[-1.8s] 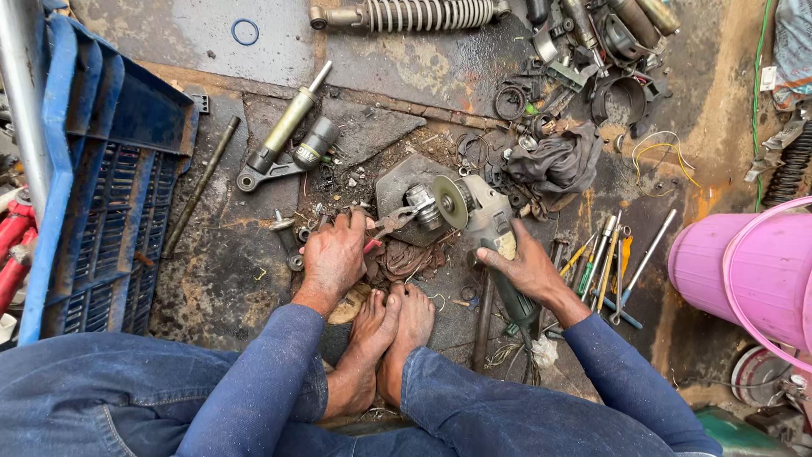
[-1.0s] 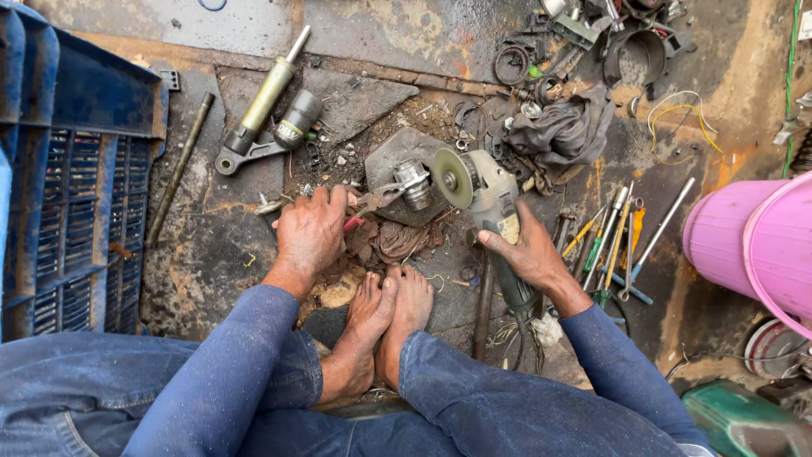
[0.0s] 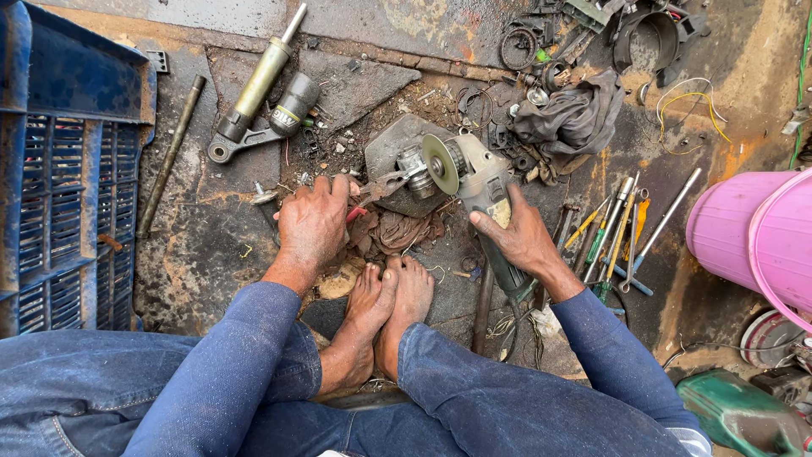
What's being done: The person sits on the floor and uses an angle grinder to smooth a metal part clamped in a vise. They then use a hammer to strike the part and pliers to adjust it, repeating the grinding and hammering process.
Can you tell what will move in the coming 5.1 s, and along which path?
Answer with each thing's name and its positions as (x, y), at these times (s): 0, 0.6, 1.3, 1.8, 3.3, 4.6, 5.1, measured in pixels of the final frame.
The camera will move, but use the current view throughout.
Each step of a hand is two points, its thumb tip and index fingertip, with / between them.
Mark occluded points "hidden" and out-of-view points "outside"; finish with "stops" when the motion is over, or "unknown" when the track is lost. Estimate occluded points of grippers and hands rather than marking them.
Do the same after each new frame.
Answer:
right hand: (472, 219)/(502, 187) (472, 215)/(508, 180) (469, 216)/(501, 183) (469, 217)/(509, 183) (472, 221)/(506, 188) (483, 228)/(515, 189) (484, 226)/(521, 185)

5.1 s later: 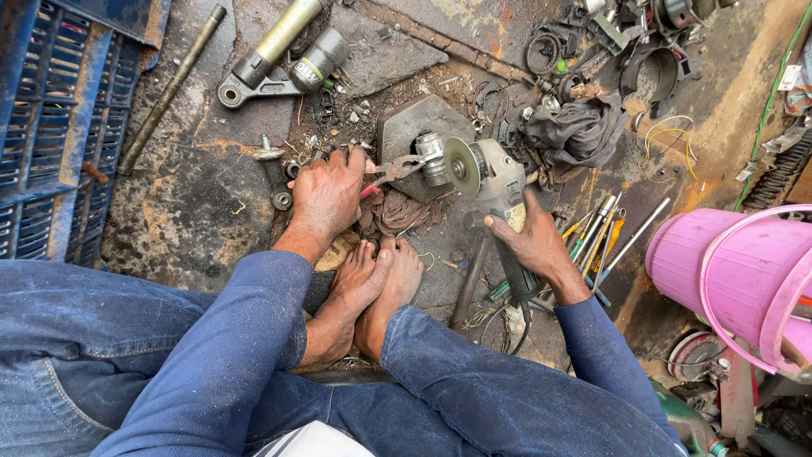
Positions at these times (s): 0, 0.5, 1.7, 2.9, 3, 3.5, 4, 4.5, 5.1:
angle grinder: (501, 194) (503, 194) (499, 193) (504, 186) (505, 183) (503, 179) (502, 174) (501, 170) (497, 166)
left hand: (347, 192)/(349, 158) (349, 190)/(350, 162) (347, 191)/(350, 159) (359, 184)/(350, 169) (360, 185)/(350, 170) (371, 192)/(351, 158) (378, 192)/(352, 161) (372, 190)/(353, 170) (378, 193)/(353, 171)
right hand: (487, 223)/(524, 191) (487, 224)/(524, 191) (482, 221)/(512, 198) (488, 213)/(526, 185) (486, 208)/(531, 175) (487, 206)/(524, 177) (486, 203)/(523, 173) (484, 197)/(522, 164) (481, 195)/(512, 169)

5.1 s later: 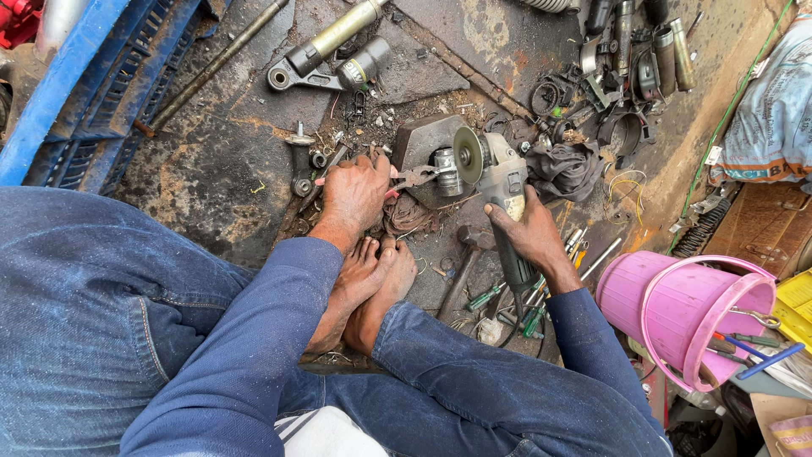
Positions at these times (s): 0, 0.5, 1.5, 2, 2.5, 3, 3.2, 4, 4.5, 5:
left hand: (388, 196)/(368, 170) (388, 195)/(368, 170) (383, 193)/(366, 172) (384, 194)/(365, 170) (388, 194)/(367, 165) (383, 190)/(366, 168) (381, 187)/(365, 169) stops
right hand: (488, 209)/(512, 192) (489, 208)/(516, 190) (488, 209)/(513, 192) (488, 211)/(511, 193) (487, 213)/(513, 193) (487, 214)/(515, 194) (488, 216)/(516, 195) (488, 219)/(516, 199) (487, 223)/(513, 205) (488, 226)/(515, 205)

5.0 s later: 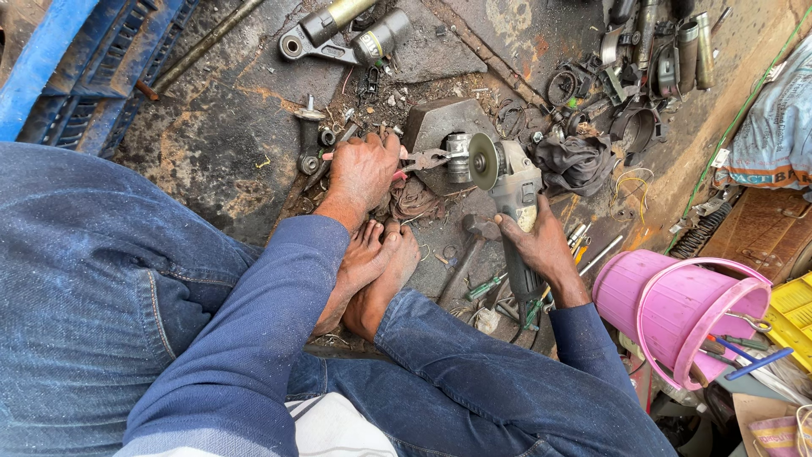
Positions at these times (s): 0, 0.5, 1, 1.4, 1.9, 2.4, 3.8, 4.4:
angle grinder: (514, 193) (515, 194) (514, 194) (515, 197) (516, 196) (515, 197) (516, 212) (516, 213)
right hand: (498, 219)/(525, 199) (497, 221)/(526, 199) (497, 221)/(525, 200) (496, 224)/(528, 199) (497, 224)/(529, 202) (498, 224)/(526, 203) (498, 238)/(531, 216) (495, 237)/(526, 216)

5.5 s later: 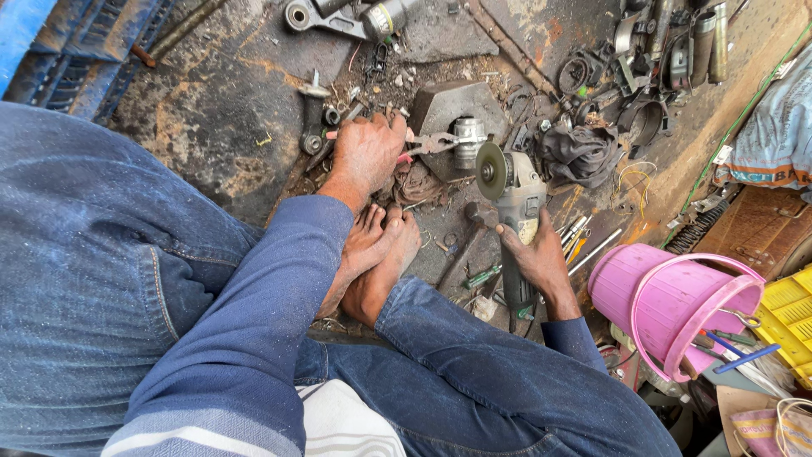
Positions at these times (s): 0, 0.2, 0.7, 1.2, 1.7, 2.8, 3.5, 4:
angle grinder: (519, 204) (519, 205) (518, 205) (519, 202) (520, 196) (521, 195) (521, 191) (520, 174)
right hand: (499, 229)/(530, 210) (499, 228)/(532, 208) (498, 229)/(529, 210) (498, 227)/(534, 204) (497, 220)/(535, 197) (499, 219)/(533, 195) (496, 214)/(532, 190) (495, 198)/(526, 176)

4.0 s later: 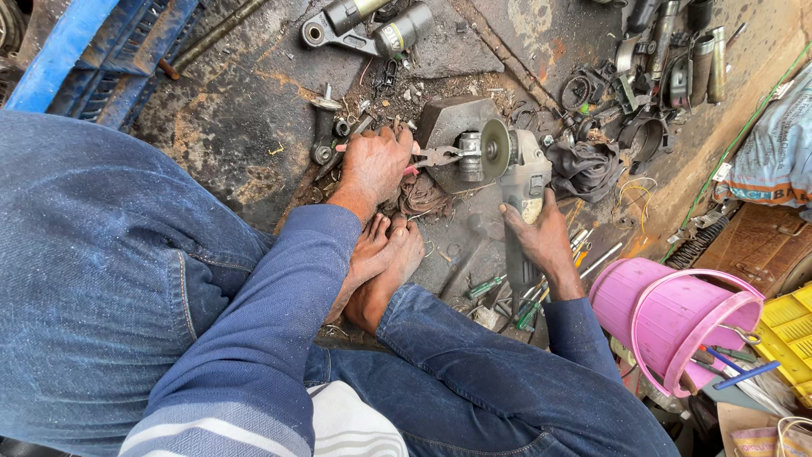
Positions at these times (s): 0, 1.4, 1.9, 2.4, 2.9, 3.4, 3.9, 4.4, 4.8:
angle grinder: (525, 185) (524, 178) (523, 176) (522, 176) (522, 176) (521, 176) (522, 173) stops

